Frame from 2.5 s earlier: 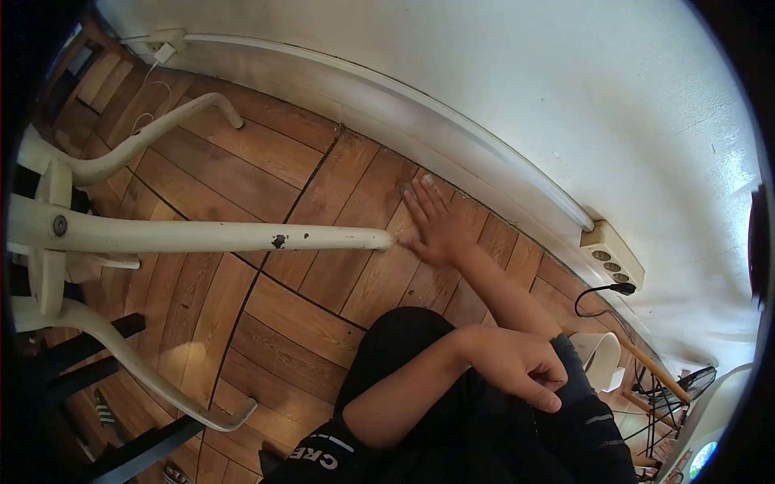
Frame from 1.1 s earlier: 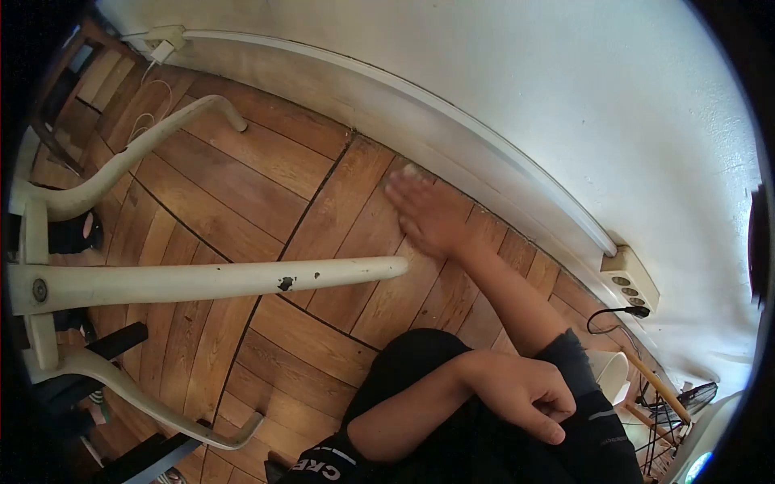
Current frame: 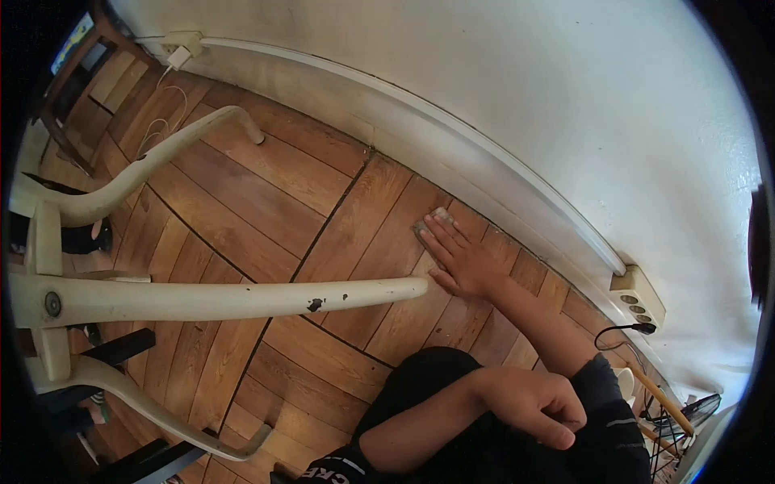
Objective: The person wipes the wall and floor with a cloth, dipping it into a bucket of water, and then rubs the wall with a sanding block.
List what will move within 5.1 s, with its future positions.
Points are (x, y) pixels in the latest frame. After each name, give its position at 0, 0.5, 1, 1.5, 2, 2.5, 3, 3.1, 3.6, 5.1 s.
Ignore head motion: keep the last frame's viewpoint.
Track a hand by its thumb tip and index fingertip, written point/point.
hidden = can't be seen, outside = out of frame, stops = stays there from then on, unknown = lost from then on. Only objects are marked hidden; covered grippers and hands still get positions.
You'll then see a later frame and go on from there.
gray cleaning sponge: (434, 225) (365, 162) (482, 241) (410, 192) (503, 242) (427, 141) (420, 130) (482, 171) (416, 129) (377, 127)
left hand: (569, 445)/(535, 428) (538, 368)/(509, 393) (579, 425)/(535, 426) (561, 399)/(525, 406) (575, 411)/(537, 421) (531, 401)/(507, 418) (517, 362)/(501, 399) (521, 354)/(502, 394) (523, 337)/(507, 381) (515, 340)/(499, 384)
right hand: (430, 266)/(423, 225) (355, 206)/(353, 166) (466, 280)/(471, 241) (405, 225)/(399, 192) (514, 274)/(493, 252) (435, 189)/(418, 145) (441, 178)/(422, 136) (487, 214)/(479, 174) (434, 174)/(418, 132) (402, 158)/(374, 134)

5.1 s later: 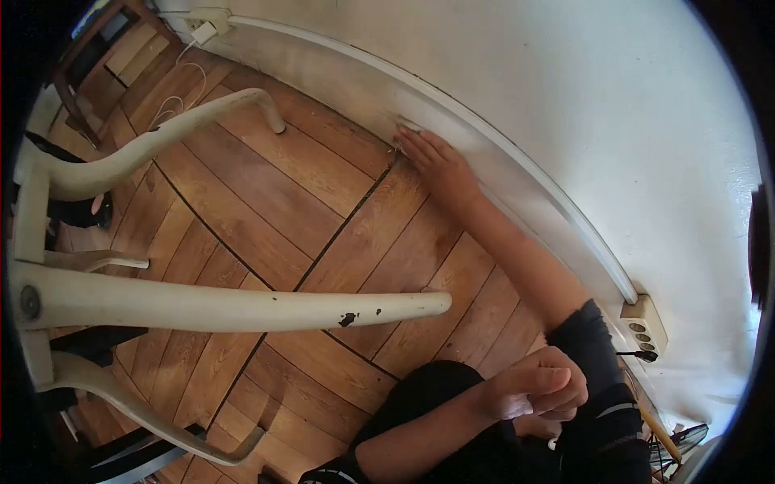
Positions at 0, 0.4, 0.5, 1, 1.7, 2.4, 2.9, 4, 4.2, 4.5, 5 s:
gray cleaning sponge: (407, 129) (533, 244) (533, 246) (400, 136) (565, 271) (439, 131) (575, 257) (592, 318) (573, 291) (546, 286) (569, 452)
left hand: (556, 367)/(525, 408) (560, 379)/(530, 416) (566, 381)/(535, 418) (557, 371)/(524, 410) (576, 387)/(538, 414) (562, 403)/(524, 424) (566, 412)/(528, 425) (593, 399)/(551, 415) (597, 387)/(557, 411) (595, 373)/(560, 404) (605, 427)/(582, 444)
right hand: (428, 165)/(404, 136) (540, 269)/(523, 242) (541, 273)/(526, 245) (416, 175)/(392, 144) (556, 292)/(552, 264) (461, 171)/(439, 132) (551, 265)/(567, 248) (600, 308)/(599, 308) (593, 295)/(588, 286) (567, 291)/(564, 269) (592, 453)/(583, 439)

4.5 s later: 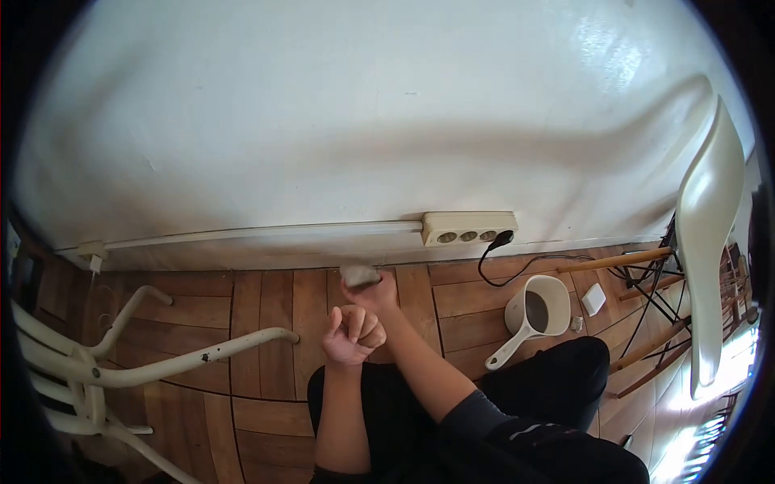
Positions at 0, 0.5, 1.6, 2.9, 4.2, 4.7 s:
gray cleaning sponge: (358, 276) (497, 361) (551, 354) (506, 313) (518, 308) (522, 306)
white plastic water dipper with handle: (539, 307) (539, 307) (515, 320) (508, 329) (501, 330) (501, 330)
left hand: (327, 305)/(349, 338) (430, 327)/(441, 351) (464, 375)/(459, 370) (470, 367)/(467, 364) stops
right hand: (378, 266)/(363, 256) (528, 344)/(498, 343) (558, 351)/(550, 337) (493, 311)/(498, 307) (510, 291)/(504, 311) (514, 289)/(509, 312)

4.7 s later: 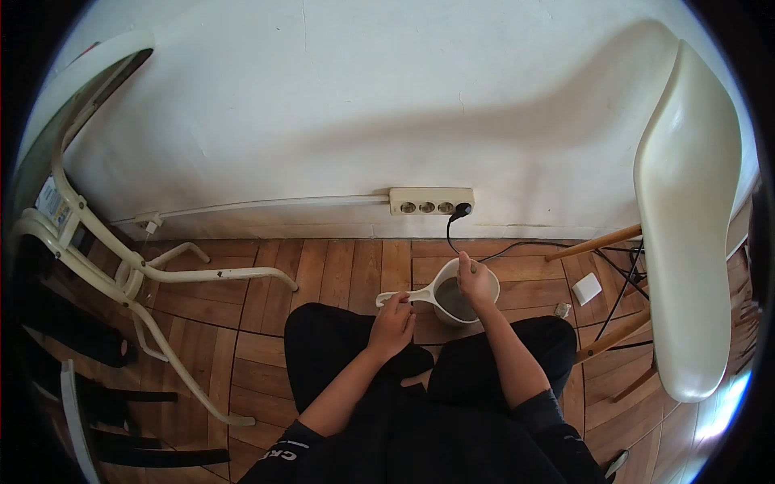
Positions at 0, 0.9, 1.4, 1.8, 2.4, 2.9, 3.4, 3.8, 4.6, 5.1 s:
gray cleaning sponge: (472, 269) (476, 266) (477, 266) (465, 277) (428, 249) (261, 96) (233, 98) (231, 103) (234, 109) (206, 102)
left hand: (413, 315)/(411, 311) (413, 315)/(411, 311) (412, 314)/(409, 309) (410, 313)/(407, 309) (341, 239)/(343, 239) (274, 220)/(283, 223) (281, 216)/(290, 218) (283, 214)/(292, 217) (282, 213)/(292, 215) (287, 210)/(299, 213)
right hand: (462, 251)/(461, 273) (467, 249)/(465, 269) (465, 250)/(464, 265) (451, 266)/(456, 269) (430, 243)/(423, 232) (279, 127)/(252, 109) (253, 134)/(224, 113) (255, 138)/(223, 118) (266, 143)/(227, 128) (229, 125)/(203, 115)

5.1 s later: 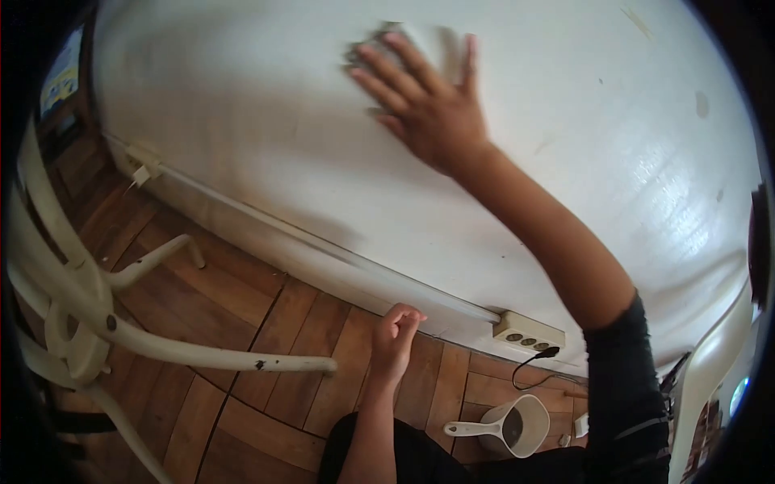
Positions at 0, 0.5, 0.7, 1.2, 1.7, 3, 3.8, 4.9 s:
gray cleaning sponge: (385, 51) (610, 218) (606, 246) (365, 177) (611, 290) (593, 369) (529, 425) (534, 416)
left hand: (414, 308)/(423, 315) (404, 312)/(414, 319) (415, 312)/(424, 319) (401, 309)/(412, 320) (414, 312)/(423, 320) (502, 393)/(496, 392) (477, 443)/(495, 427) (489, 447)/(502, 429)
right hand: (390, 119)/(366, 68) (578, 251)/(593, 212) (569, 280)/(583, 242) (362, 241)/(344, 190) (576, 309)/(595, 282) (592, 379)/(598, 357) (529, 427)/(531, 415) (531, 408)/(526, 409)

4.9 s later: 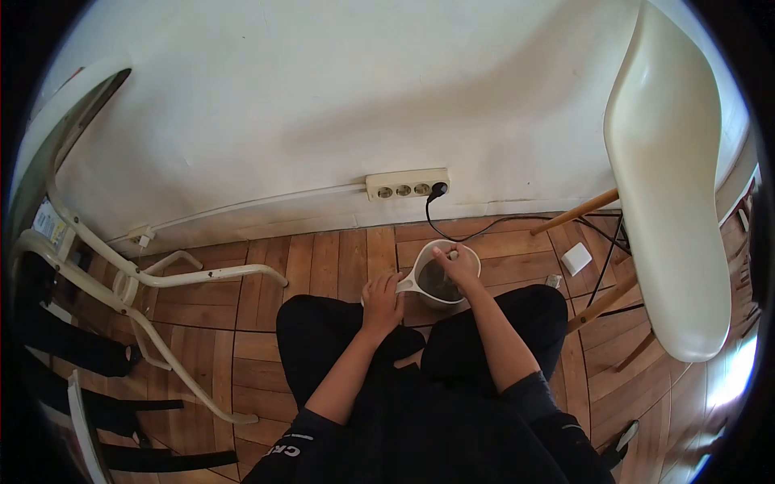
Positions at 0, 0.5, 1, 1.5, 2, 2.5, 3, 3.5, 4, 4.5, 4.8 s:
gray cleaning sponge: (451, 255) (443, 255) (445, 264) (436, 264) (449, 260) (454, 261) (442, 258) (411, 221) (391, 208) stops
left hand: (400, 293)/(400, 272) (401, 292)/(399, 271) (400, 292)/(399, 271) (400, 292)/(398, 271) (401, 292)/(398, 270) (399, 289)/(396, 268) (384, 267)/(378, 252) (346, 252)/(343, 248) (348, 244)/(348, 241) stops
right hand: (434, 246)/(443, 252) (431, 241)/(433, 262) (436, 243)/(438, 262) (435, 252)/(433, 249) (440, 241)/(439, 251) (447, 238)/(446, 265) (439, 242)/(439, 241) (401, 211)/(406, 212) (372, 199)/(401, 199) unknown

